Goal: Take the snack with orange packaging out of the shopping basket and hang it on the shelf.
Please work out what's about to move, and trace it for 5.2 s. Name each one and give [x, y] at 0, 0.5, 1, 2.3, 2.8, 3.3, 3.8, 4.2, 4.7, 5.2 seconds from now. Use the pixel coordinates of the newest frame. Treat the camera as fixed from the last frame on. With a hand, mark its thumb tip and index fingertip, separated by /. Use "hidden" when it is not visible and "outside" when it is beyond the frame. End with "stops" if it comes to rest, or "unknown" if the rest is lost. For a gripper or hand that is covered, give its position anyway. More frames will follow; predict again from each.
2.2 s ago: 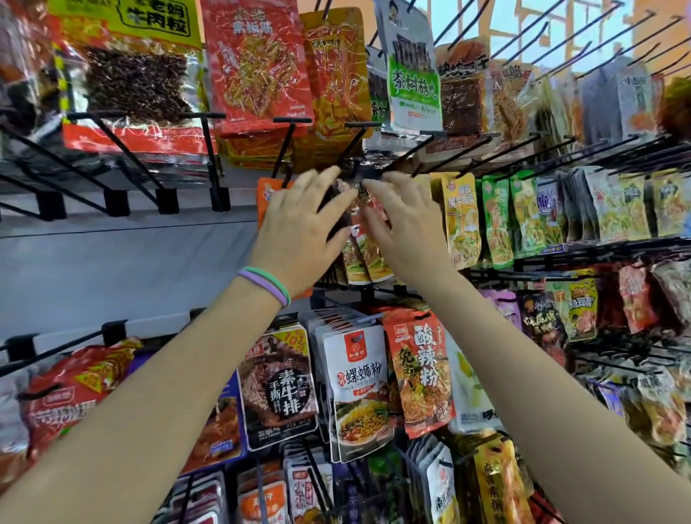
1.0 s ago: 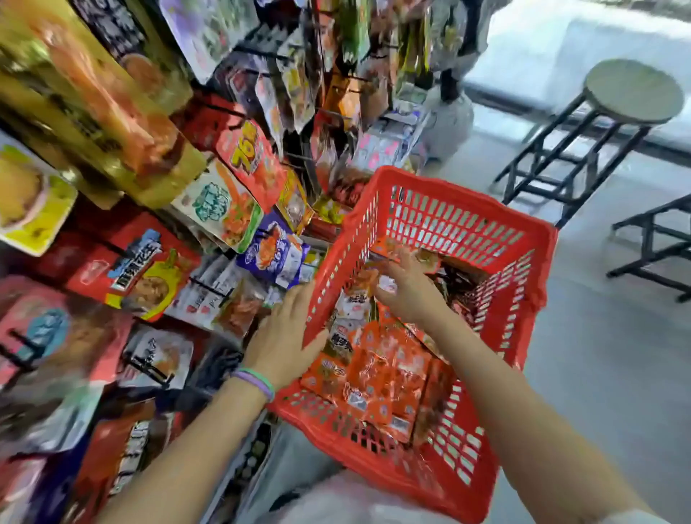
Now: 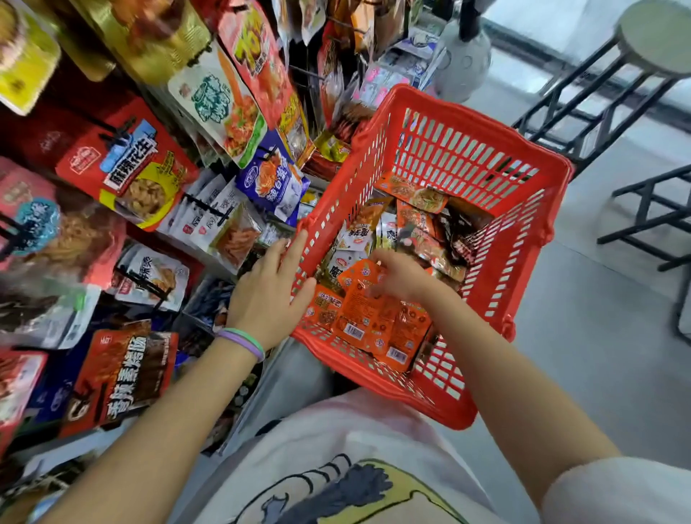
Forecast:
stack of orange snack packets: [364, 306] [334, 290] [335, 283] [326, 241] [269, 282] [301, 281] [307, 278] [302, 276] [346, 273] [345, 275]
left hand: [313, 277]/[301, 232] [323, 310]/[290, 249] [326, 317]/[284, 249] [323, 230]/[317, 219] [284, 270]/[275, 254] [322, 262]/[305, 250] [324, 264]/[311, 247] [311, 255]/[310, 243] [362, 269]/[352, 247] [358, 273]/[356, 251]
right hand: [369, 294]/[369, 261] [339, 278]/[345, 257] [351, 282]/[356, 275] [353, 225]/[351, 220] [346, 312]/[350, 272] [372, 272]/[389, 272] [365, 276]/[379, 276] [380, 238]/[382, 230] [407, 247]/[424, 244] [389, 296]/[422, 276]

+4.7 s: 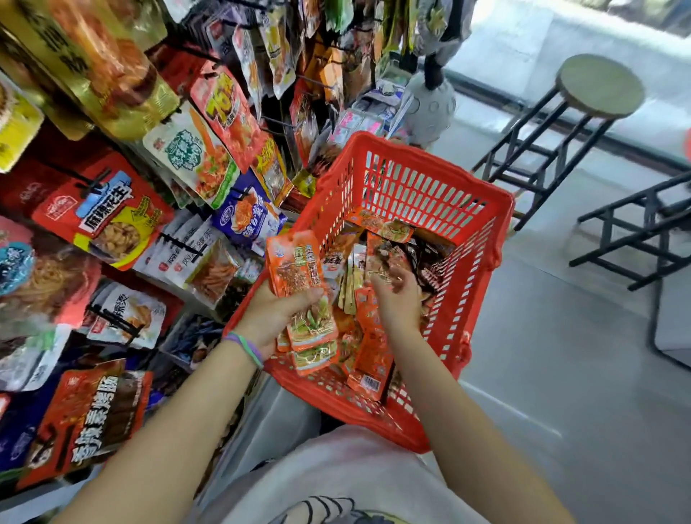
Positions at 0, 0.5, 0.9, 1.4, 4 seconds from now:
right hand: [373, 275]/[391, 273] [361, 323]/[393, 303] [345, 309]/[382, 273] [356, 325]/[383, 289] unknown

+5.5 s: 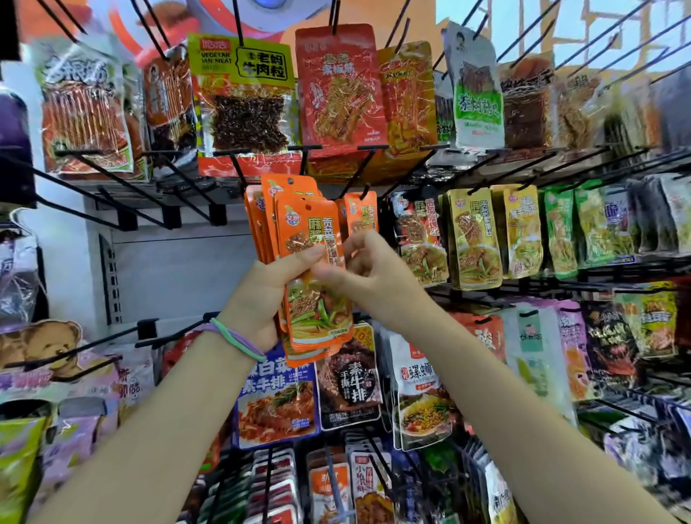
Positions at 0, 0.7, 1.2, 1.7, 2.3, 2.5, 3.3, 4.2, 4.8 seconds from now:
stack of orange snack packets: [294, 265] [285, 260] [294, 260] [305, 248] [300, 249] [300, 247] [295, 251] [298, 262] [295, 259]
orange snack packet: [315, 272] [368, 235] [372, 238] [374, 241] [372, 216] hidden hidden hidden hidden
orange snack packet: hidden [294, 262] [300, 262] [312, 248] [328, 245] [347, 242] [378, 240] hidden hidden
orange snack packet: hidden hidden hidden hidden hidden hidden [298, 231] [363, 240] [372, 233]
left hand: [324, 251]/[334, 247] [308, 247]/[318, 239] [313, 247]/[326, 241] [327, 234]/[337, 231] [334, 228]/[344, 231] [329, 231]/[340, 230] [316, 234]/[330, 242] [316, 237]/[320, 234] [311, 231]/[322, 235]
right hand: [311, 265]/[339, 257] [370, 212]/[369, 231] [371, 215]/[375, 236] [373, 216]/[382, 175] [315, 257]/[335, 230] [332, 251]/[345, 222] [370, 210]/[371, 186] [356, 244]/[392, 187] [365, 219]/[368, 178]

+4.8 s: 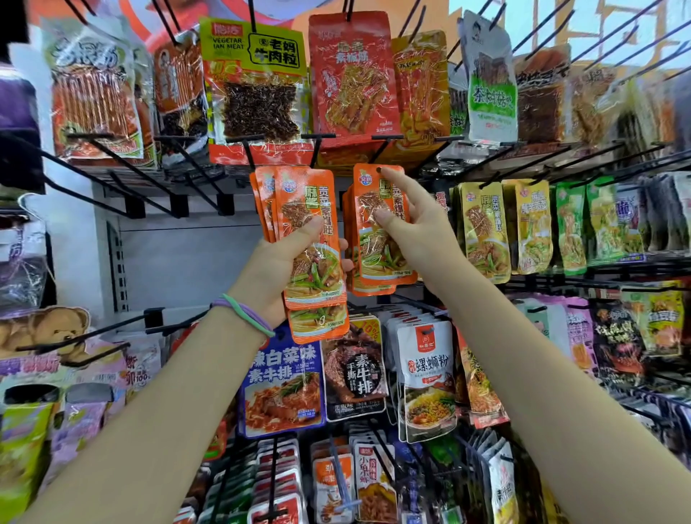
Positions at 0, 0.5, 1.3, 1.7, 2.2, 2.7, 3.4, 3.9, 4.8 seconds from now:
stack of orange snack packets: [307, 248] [315, 248] [288, 232] [283, 226] [279, 223] [302, 247] [295, 250] [292, 246] [285, 225]
orange snack packet: [383, 224] [378, 239] hidden hidden hidden hidden hidden hidden hidden
orange snack packet: [310, 238] [322, 234] [394, 245] [388, 234] [380, 238] hidden hidden hidden hidden
orange snack packet: hidden hidden [324, 264] [324, 258] [321, 253] [385, 238] [379, 238] hidden hidden
orange snack packet: hidden hidden hidden hidden hidden hidden [307, 245] [362, 241] [375, 239]
left hand: [323, 220]/[334, 225] [339, 220]/[348, 221] [320, 231]/[323, 222] [321, 224]/[323, 218] [322, 220]/[323, 211] [314, 225]/[332, 245] [321, 232]/[336, 245] [311, 221]/[325, 235] [333, 247]/[333, 239]
right hand: [377, 210]/[380, 168] [379, 202]/[374, 200] [393, 199]/[405, 183] [385, 190]/[383, 175] [383, 199]/[385, 193] [378, 228]/[396, 192] [377, 210]/[381, 202] [370, 213]/[372, 203] [377, 193]/[379, 205]

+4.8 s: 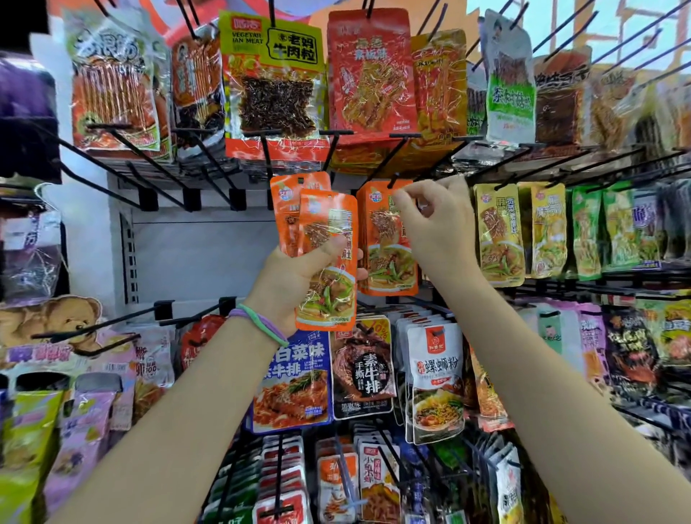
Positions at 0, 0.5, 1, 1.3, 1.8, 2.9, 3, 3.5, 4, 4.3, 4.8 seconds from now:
stack of orange snack packets: [300, 221] [316, 251] [324, 249] [324, 250] [316, 254] [318, 240] [316, 250] [330, 262] [334, 250] [371, 219] [371, 245]
orange snack packet: [327, 259] [396, 233] [402, 227] [398, 234] [399, 267] hidden hidden hidden hidden hidden hidden
orange snack packet: hidden [315, 245] [328, 243] [331, 241] [364, 235] [385, 235] [400, 233] [402, 231] [404, 261] stops
left hand: [348, 245]/[347, 236] [324, 230]/[343, 240] [331, 227]/[343, 228] [337, 232]/[345, 230] [346, 231]/[345, 232] [327, 208]/[338, 218] [323, 217]/[335, 226] [341, 237]/[343, 236] [334, 227]/[328, 221] [380, 251]/[362, 192] [375, 215]/[372, 207]
right hand: [393, 191]/[394, 204] [401, 189]/[395, 199] [402, 177]/[398, 201] [398, 189]/[410, 201] [371, 213]/[367, 209] [387, 203]/[384, 202] [398, 186]/[396, 204] [402, 186]/[401, 200] [363, 266]/[373, 273] [407, 217]/[404, 212] [400, 198]/[394, 211]

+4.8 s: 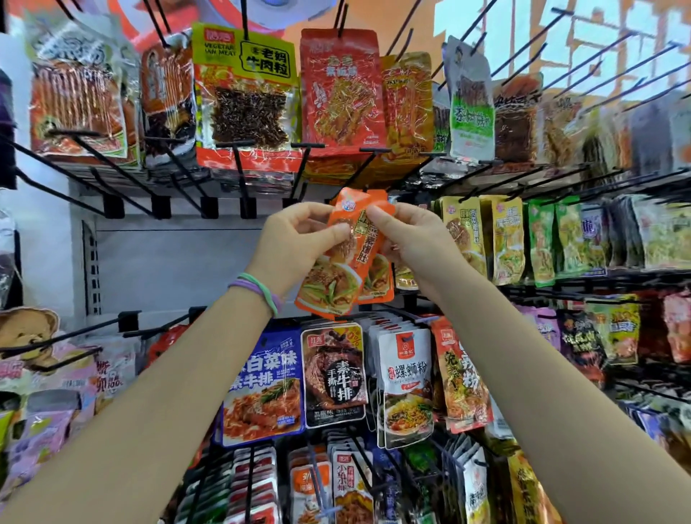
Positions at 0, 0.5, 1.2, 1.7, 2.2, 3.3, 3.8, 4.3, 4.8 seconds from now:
stack of orange snack packets: [342, 254] [369, 242] [359, 248] [351, 232] hidden hidden hidden hidden hidden
left hand: [346, 225]/[343, 217] [349, 203]/[340, 218] [350, 232]/[344, 193] [395, 254]/[386, 233] outside outside outside outside outside
right hand: [370, 209]/[364, 221] [369, 187]/[373, 209] [364, 223]/[375, 195] [422, 259]/[418, 255] outside outside outside outside outside

